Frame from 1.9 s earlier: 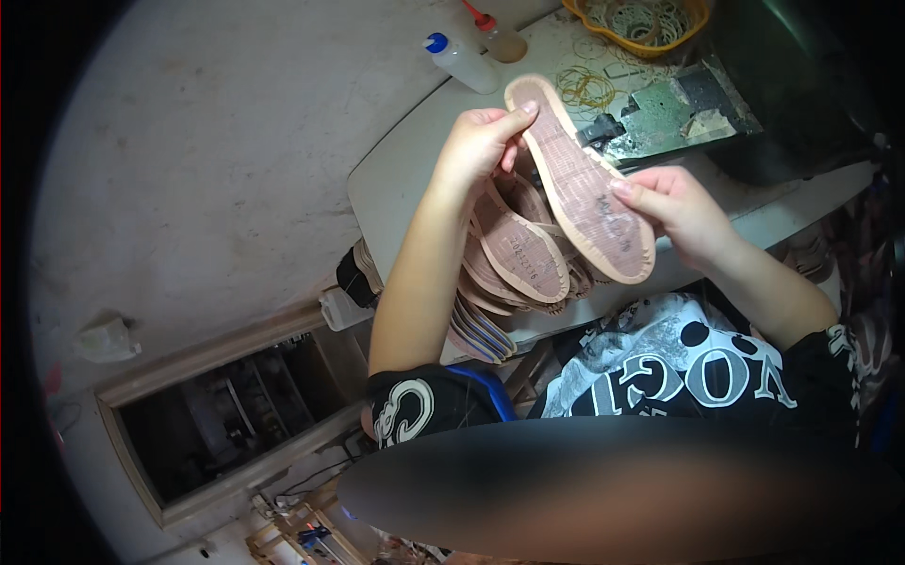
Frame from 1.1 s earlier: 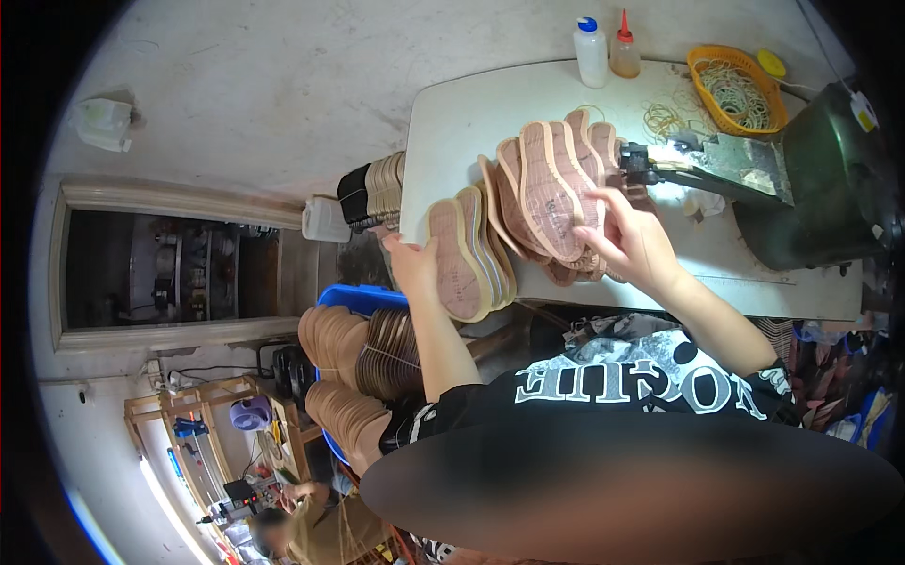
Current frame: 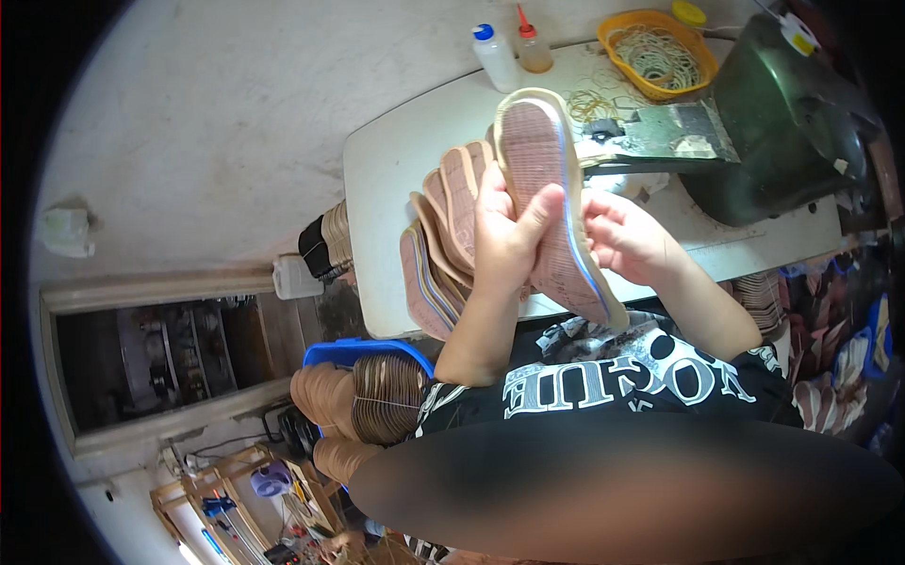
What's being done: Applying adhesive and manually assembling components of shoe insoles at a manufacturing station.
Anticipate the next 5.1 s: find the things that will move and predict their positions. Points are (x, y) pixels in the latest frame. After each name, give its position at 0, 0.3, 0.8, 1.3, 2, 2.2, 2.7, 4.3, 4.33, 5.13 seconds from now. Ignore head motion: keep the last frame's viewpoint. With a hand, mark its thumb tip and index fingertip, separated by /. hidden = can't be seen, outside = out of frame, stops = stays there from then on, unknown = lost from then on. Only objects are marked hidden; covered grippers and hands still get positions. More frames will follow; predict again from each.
pink insole with beige trim: (552, 209) (561, 185) (573, 178) (570, 153) (545, 131) (537, 138) (530, 175) (575, 130) (577, 125) (547, 136)
left hand: (557, 191)/(536, 158) (579, 190)/(543, 157) (562, 135)/(531, 133) (556, 109)/(533, 117) (560, 156)/(540, 131) (558, 158)/(532, 146) (551, 153)/(527, 158) (545, 100)/(505, 84) (549, 98)/(513, 75) (559, 167)/(531, 166)
right hand: (597, 219)/(566, 221) (581, 243)/(582, 254) (590, 227)/(574, 217) (595, 215)/(573, 225) (586, 176)/(559, 186) (593, 166)/(561, 182) (585, 148)/(562, 170) (575, 186)/(552, 208) (575, 185)/(552, 205) (593, 172)/(560, 195)

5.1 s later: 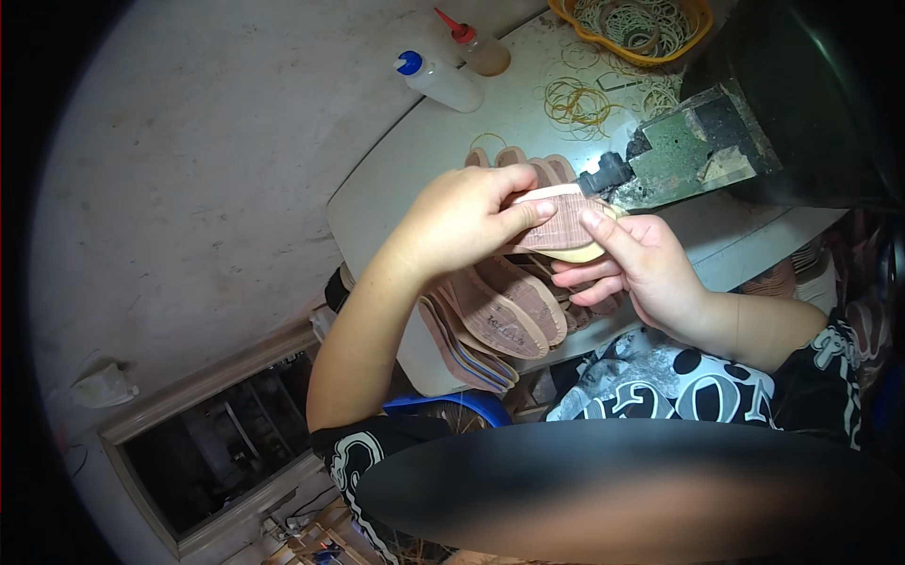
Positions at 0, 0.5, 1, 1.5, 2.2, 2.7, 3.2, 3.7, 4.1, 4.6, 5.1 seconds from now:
pink insole with beige trim: (520, 229) (537, 292) (579, 287) (603, 235) (545, 290) (590, 280) (599, 274) (592, 264) (591, 258) (594, 255) (594, 236)
left hand: (550, 209)/(518, 211) (558, 214)/(546, 242) (552, 195)/(547, 241) (542, 157)/(531, 208) (515, 254)/(537, 233) (568, 259)/(587, 241) (587, 269)/(593, 239) (575, 247)/(588, 233) (586, 251)/(588, 234) (577, 236)/(595, 228) (587, 226)/(596, 216)
right hand: (590, 213)/(559, 241) (582, 199)/(564, 231) (577, 203)/(562, 229) (641, 239)/(624, 256) (573, 295)/(584, 264) (625, 263)/(635, 253) (625, 262)/(627, 247) (618, 254)/(624, 243) (630, 251)/(632, 238) (626, 241)/(635, 236) (628, 235)/(642, 224)

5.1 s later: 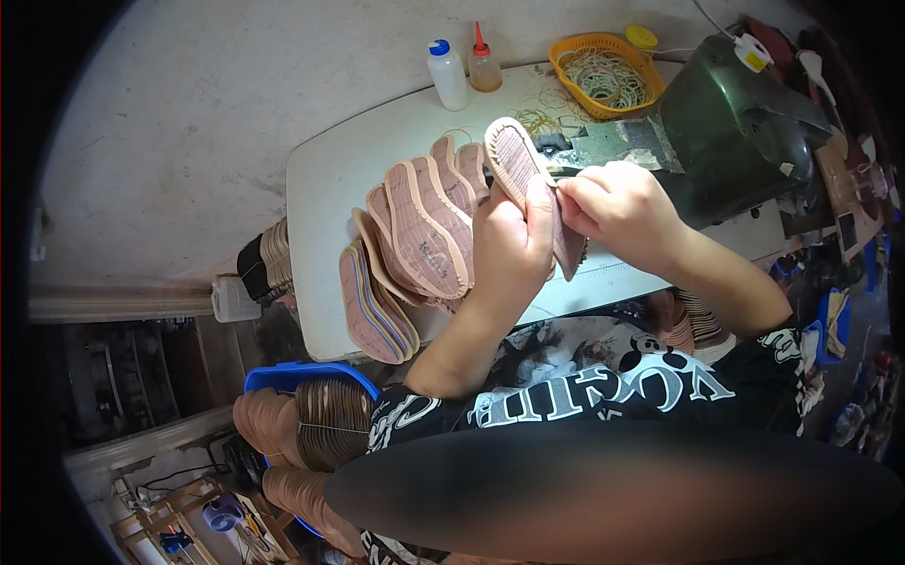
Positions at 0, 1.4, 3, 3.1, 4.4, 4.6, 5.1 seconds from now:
pink insole with beige trim: (539, 198) (486, 199) (421, 244) stops
pink insole with beige trim: (366, 308) (366, 308) (519, 199) (510, 195) (490, 162) (486, 155) (465, 164)
left hand: (535, 187)/(540, 192) (416, 128)/(427, 145) (524, 180)/(493, 158) (515, 168)/(486, 149) (500, 169)/(494, 146) (499, 163)/(482, 145) (487, 164)/(474, 156)
right hand: (566, 206)/(578, 198) (514, 222)/(497, 223) (539, 248)/(525, 250) (539, 253)/(525, 252) (531, 188)/(504, 196) (527, 192)/(502, 200) (536, 176)/(507, 192)

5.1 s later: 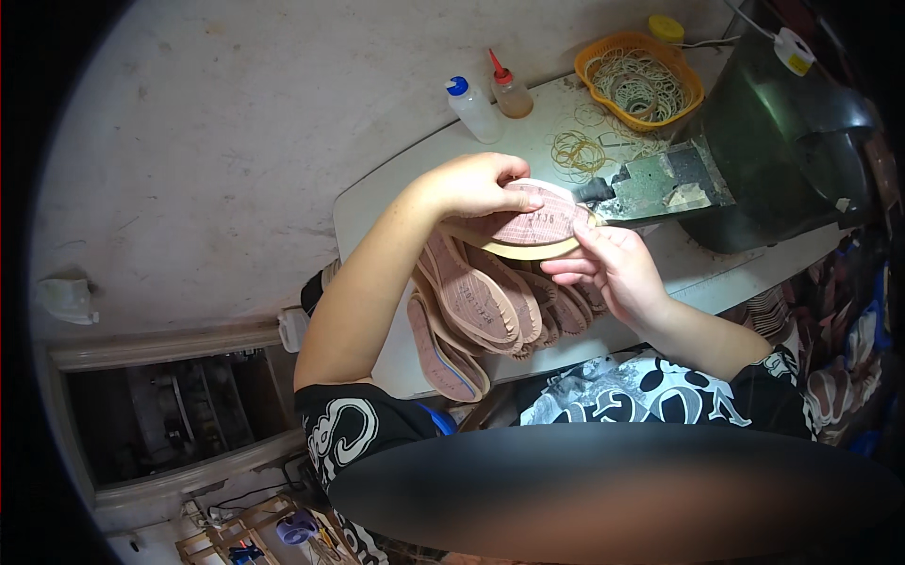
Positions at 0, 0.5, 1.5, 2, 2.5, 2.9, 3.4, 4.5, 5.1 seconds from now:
pink insole with beige trim: (512, 223) (504, 265) (579, 261) (561, 210) (551, 205) (527, 212) (501, 246) (593, 262) (528, 293)
left hand: (534, 208)/(521, 197) (539, 227)/(527, 229) (556, 216)/(542, 240) (542, 165)/(506, 188) (547, 213)/(541, 190) (539, 224)/(530, 207) (542, 233)/(518, 232) (557, 197)/(532, 231) (447, 230)/(464, 224)
right hand: (583, 224)/(556, 239) (582, 215)/(566, 233) (590, 334)/(580, 329) (572, 255)/(556, 258) (574, 234)/(550, 243) (587, 237)/(552, 251) (584, 224)/(552, 242) (616, 280)/(600, 287) (553, 316)/(540, 306)

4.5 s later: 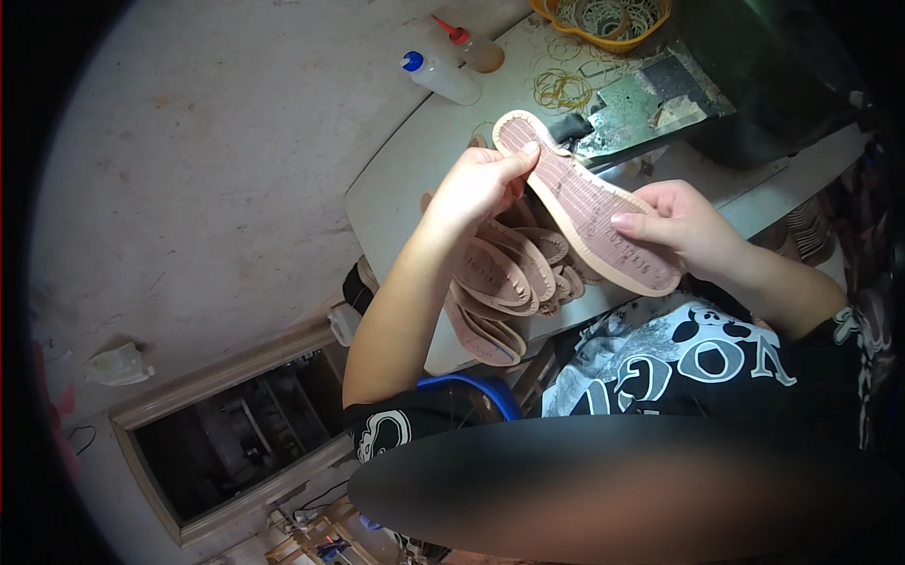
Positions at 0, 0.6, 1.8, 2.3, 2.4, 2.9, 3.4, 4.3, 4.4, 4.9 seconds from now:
pink insole with beige trim: (585, 209) (524, 244) hidden (485, 271) stops
pink insole with beige trim: (477, 336) (477, 336) (427, 260) (557, 194) (557, 208) (552, 193) (514, 172) (555, 163) (551, 168) (532, 170)
left hand: (539, 144)/(522, 186) (433, 205)/(454, 193) (435, 326)/(425, 325) (541, 219)/(546, 179) (531, 219)/(559, 180) (551, 206)/(547, 178) (478, 129)/(472, 121) (520, 102)/(512, 124) (506, 95)/(487, 116) (533, 160)/(516, 139)
right hand: (617, 224)/(606, 234) (552, 276)/(542, 265) (522, 340)/(458, 258) (603, 269)/(563, 194) (630, 240)/(566, 203) (608, 236)/(603, 237) (578, 251)/(556, 241) (593, 229)/(575, 244) (581, 217)/(563, 232) (566, 180)/(543, 203)

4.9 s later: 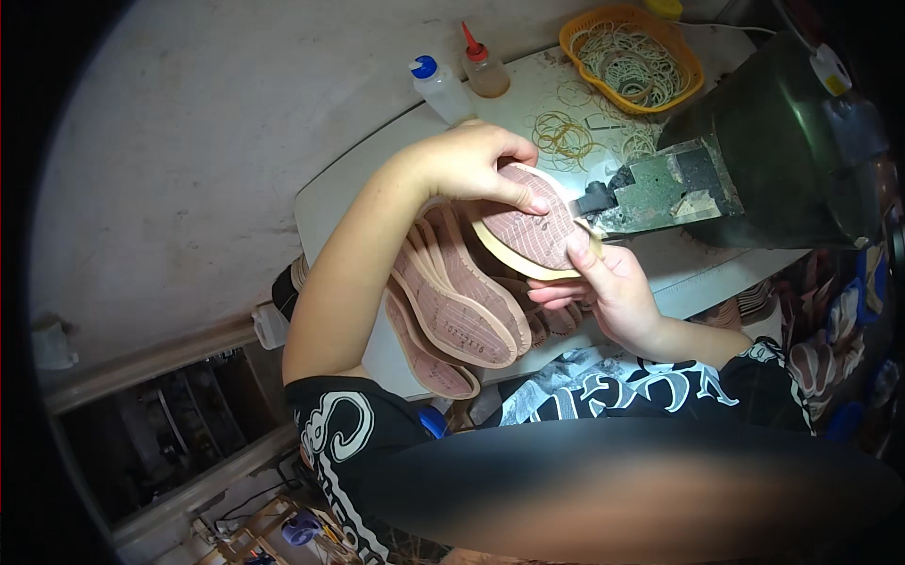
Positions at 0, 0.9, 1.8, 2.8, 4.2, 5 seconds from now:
pink insole with beige trim: (520, 215) (494, 245) (561, 283) (544, 223) (474, 288) (542, 311)
left hand: (539, 211)/(518, 183) (523, 225)/(500, 216) (537, 239)/(521, 256) (530, 209)/(543, 148) (527, 245)/(513, 237) (537, 230)/(533, 254)
right hand: (575, 242)/(540, 257) (575, 227)/(543, 249) (569, 256)/(558, 266) (569, 264)/(550, 274) (570, 229)/(539, 246) (556, 210)/(544, 245)

